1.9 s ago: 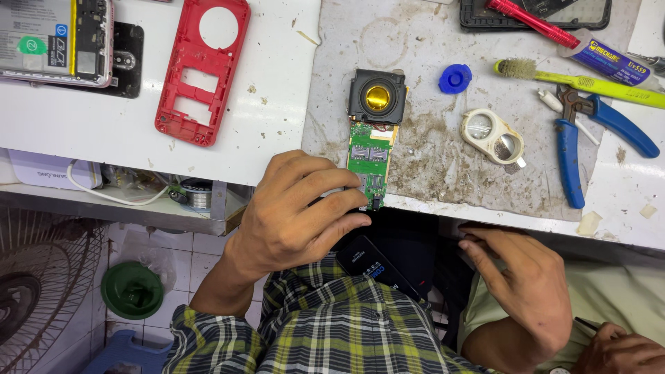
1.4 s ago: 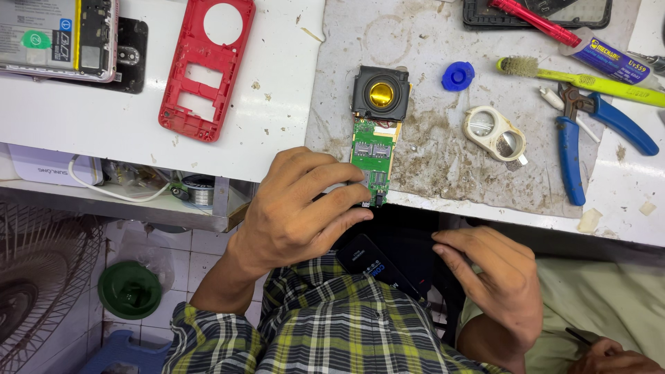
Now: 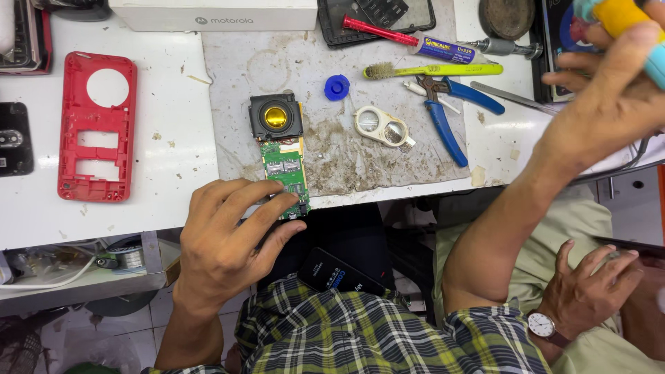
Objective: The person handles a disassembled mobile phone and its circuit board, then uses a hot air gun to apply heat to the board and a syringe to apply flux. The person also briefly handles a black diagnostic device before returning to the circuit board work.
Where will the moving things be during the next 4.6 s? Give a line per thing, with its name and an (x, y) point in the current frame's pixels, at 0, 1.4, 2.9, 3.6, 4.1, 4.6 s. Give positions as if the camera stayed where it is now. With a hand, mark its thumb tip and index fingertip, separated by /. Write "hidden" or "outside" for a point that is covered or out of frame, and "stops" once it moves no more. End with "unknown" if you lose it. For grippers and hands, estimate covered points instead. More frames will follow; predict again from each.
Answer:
yellow and blue soldering iron: (621, 19) (539, 119) (455, 219) (443, 222) (442, 223) (442, 249)
right hand: (639, 65)/(637, 30) (590, 162)/(562, 132) (491, 220)/(483, 204) (477, 223)/(473, 206) (476, 225)/(472, 207) (473, 263)/(475, 243)

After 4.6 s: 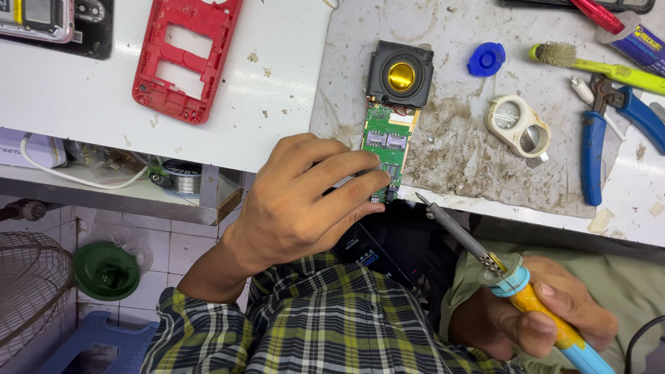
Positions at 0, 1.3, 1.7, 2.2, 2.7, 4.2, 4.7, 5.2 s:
yellow and blue soldering iron: (512, 282) (463, 290) (466, 284) (490, 262) (468, 259) (459, 254) (451, 256) (457, 256)
left hand: (384, 209)/(383, 179) (379, 209)/(380, 178) (381, 192)/(387, 175) (389, 185)/(383, 175) (385, 184)/(387, 170) (395, 178)/(392, 166) (396, 177)/(396, 167) (388, 183)/(389, 168)
right hand: (550, 314)/(556, 291) (488, 323)/(498, 305) (491, 310)/(503, 295) (539, 280)/(534, 259) (490, 251)/(474, 264) (486, 240)/(473, 244) (483, 253)/(468, 271) (490, 245)/(471, 242)

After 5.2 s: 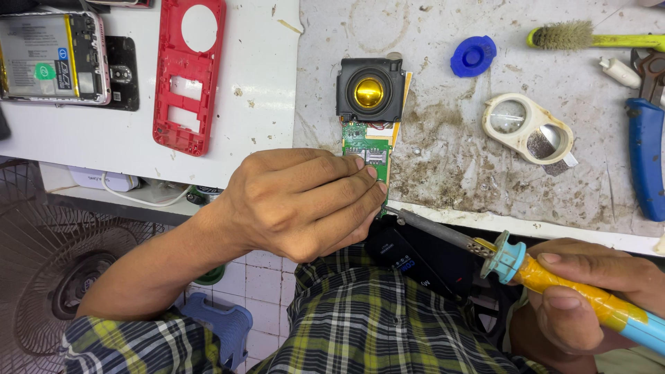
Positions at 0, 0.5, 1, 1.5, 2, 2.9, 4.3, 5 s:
green phone circuit board with speaker: (367, 136) (368, 136) (381, 89) (381, 89) (381, 89) (384, 133) (366, 140) (360, 142)
yellow and blue soldering iron: (515, 264) (558, 287) outside outside (618, 277) (575, 267) (521, 266) (494, 264)
left hand: (379, 200)/(375, 184) (353, 204)/(364, 190) (358, 209)/(349, 204) (401, 156)/(380, 154) (352, 215)/(353, 196) (370, 218)/(378, 199) (367, 209)/(371, 199) (361, 210)/(365, 191)
right hand: (558, 253)/(536, 248) (625, 326)/(612, 288) outside outside (649, 295)/outside (586, 276)/(625, 258) (528, 273)/(550, 257) (501, 277)/(523, 257)

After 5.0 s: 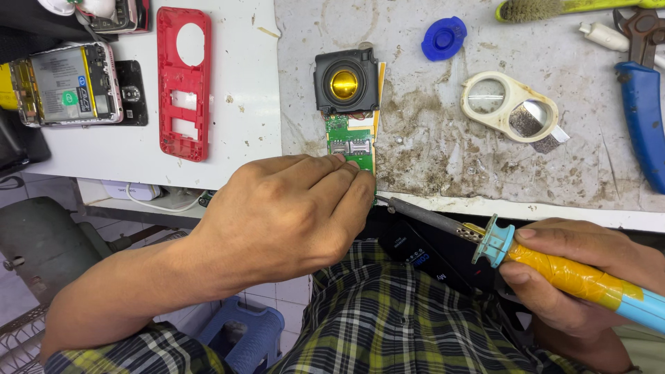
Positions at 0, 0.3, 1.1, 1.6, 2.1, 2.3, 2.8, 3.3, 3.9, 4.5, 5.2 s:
yellow and blue soldering iron: (507, 247) (501, 254) (487, 255) (482, 254) (484, 254) (481, 252) (484, 253) (487, 256) (484, 260) (493, 264) (489, 252)
left hand: (352, 194)/(355, 175) (348, 192)/(355, 168) (375, 196)/(358, 170) (374, 192)/(358, 170) (376, 195)/(358, 170) (376, 196)/(357, 170) (373, 194)/(358, 171) (374, 195)/(356, 170) (371, 189)/(357, 169) (364, 195)/(350, 177) (375, 198)/(355, 173)
right hand: (516, 261)/(538, 239) (501, 273)/(518, 237) (486, 276)/(505, 233) (480, 279)/(504, 238) (478, 275)/(500, 235) (482, 279)/(505, 239) (483, 280)/(505, 239) (487, 281)/(508, 242) (485, 281)/(507, 243) (492, 284)/(512, 242) (488, 281)/(498, 261)

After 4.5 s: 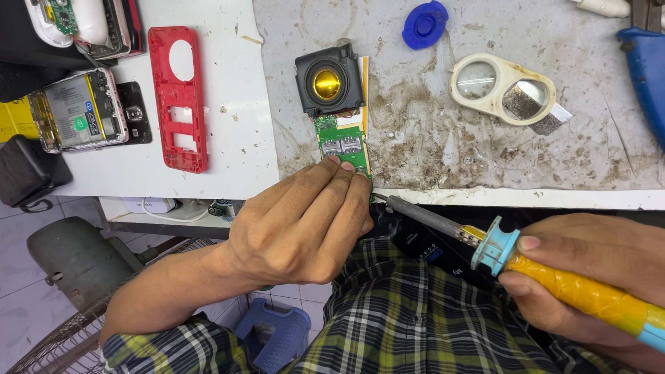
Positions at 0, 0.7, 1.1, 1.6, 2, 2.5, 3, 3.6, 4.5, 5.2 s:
green phone circuit board with speaker: (339, 127) (339, 127) (338, 128) (338, 128) (348, 175) (354, 153) (357, 156) (374, 153) stops
yellow and blue soldering iron: (508, 255) (503, 243) (502, 243) (565, 251) (659, 255) outside outside (587, 218) (529, 210) (516, 215)
left hand: (362, 193)/(347, 175) (374, 195)/(352, 171) (374, 196)/(353, 171) (351, 196)/(353, 176) (330, 147)/(361, 117) (359, 90)/(341, 91) (351, 175)/(359, 137) (373, 145)/(378, 101) (381, 131)/(394, 101) (373, 166)/(398, 93)
right hand: (510, 276)/(527, 231) (504, 273)/(512, 251) (504, 271)/(512, 253) (586, 260)/(613, 237) outside outside outside (607, 212)/(632, 200) (522, 201)/(566, 197) (506, 208)/(549, 205)

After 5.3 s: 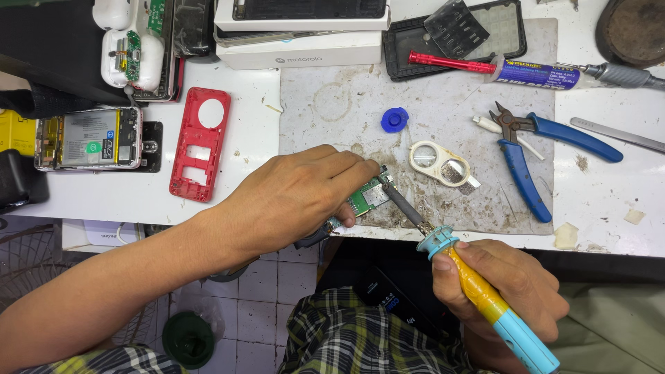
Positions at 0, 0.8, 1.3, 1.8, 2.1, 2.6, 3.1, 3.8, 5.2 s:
green phone circuit board with speaker: (356, 202) (358, 201) (358, 203) (359, 202) (352, 202) (343, 206) (326, 216) (338, 188) (351, 194)
yellow and blue soldering iron: (449, 252) (446, 264) (442, 259) (465, 271) (524, 278) (534, 269) (584, 274) (602, 239) (549, 262)
left hand: (349, 213)/(370, 166) (355, 214)/(369, 167) (356, 213)/(368, 166) (359, 215)/(370, 168) (360, 239)/(365, 164) (345, 231)/(331, 188) (298, 204)/(317, 203) (384, 252)/(368, 214) (363, 255)/(354, 241)
right hand: (442, 247)/(470, 246) (440, 266)/(466, 260) (437, 255)/(463, 257) (474, 266)/(496, 270) (542, 291)/(567, 292) (553, 279)/(575, 275) (617, 286)/(623, 274) (611, 246)/(640, 221) (559, 273)/(572, 271)

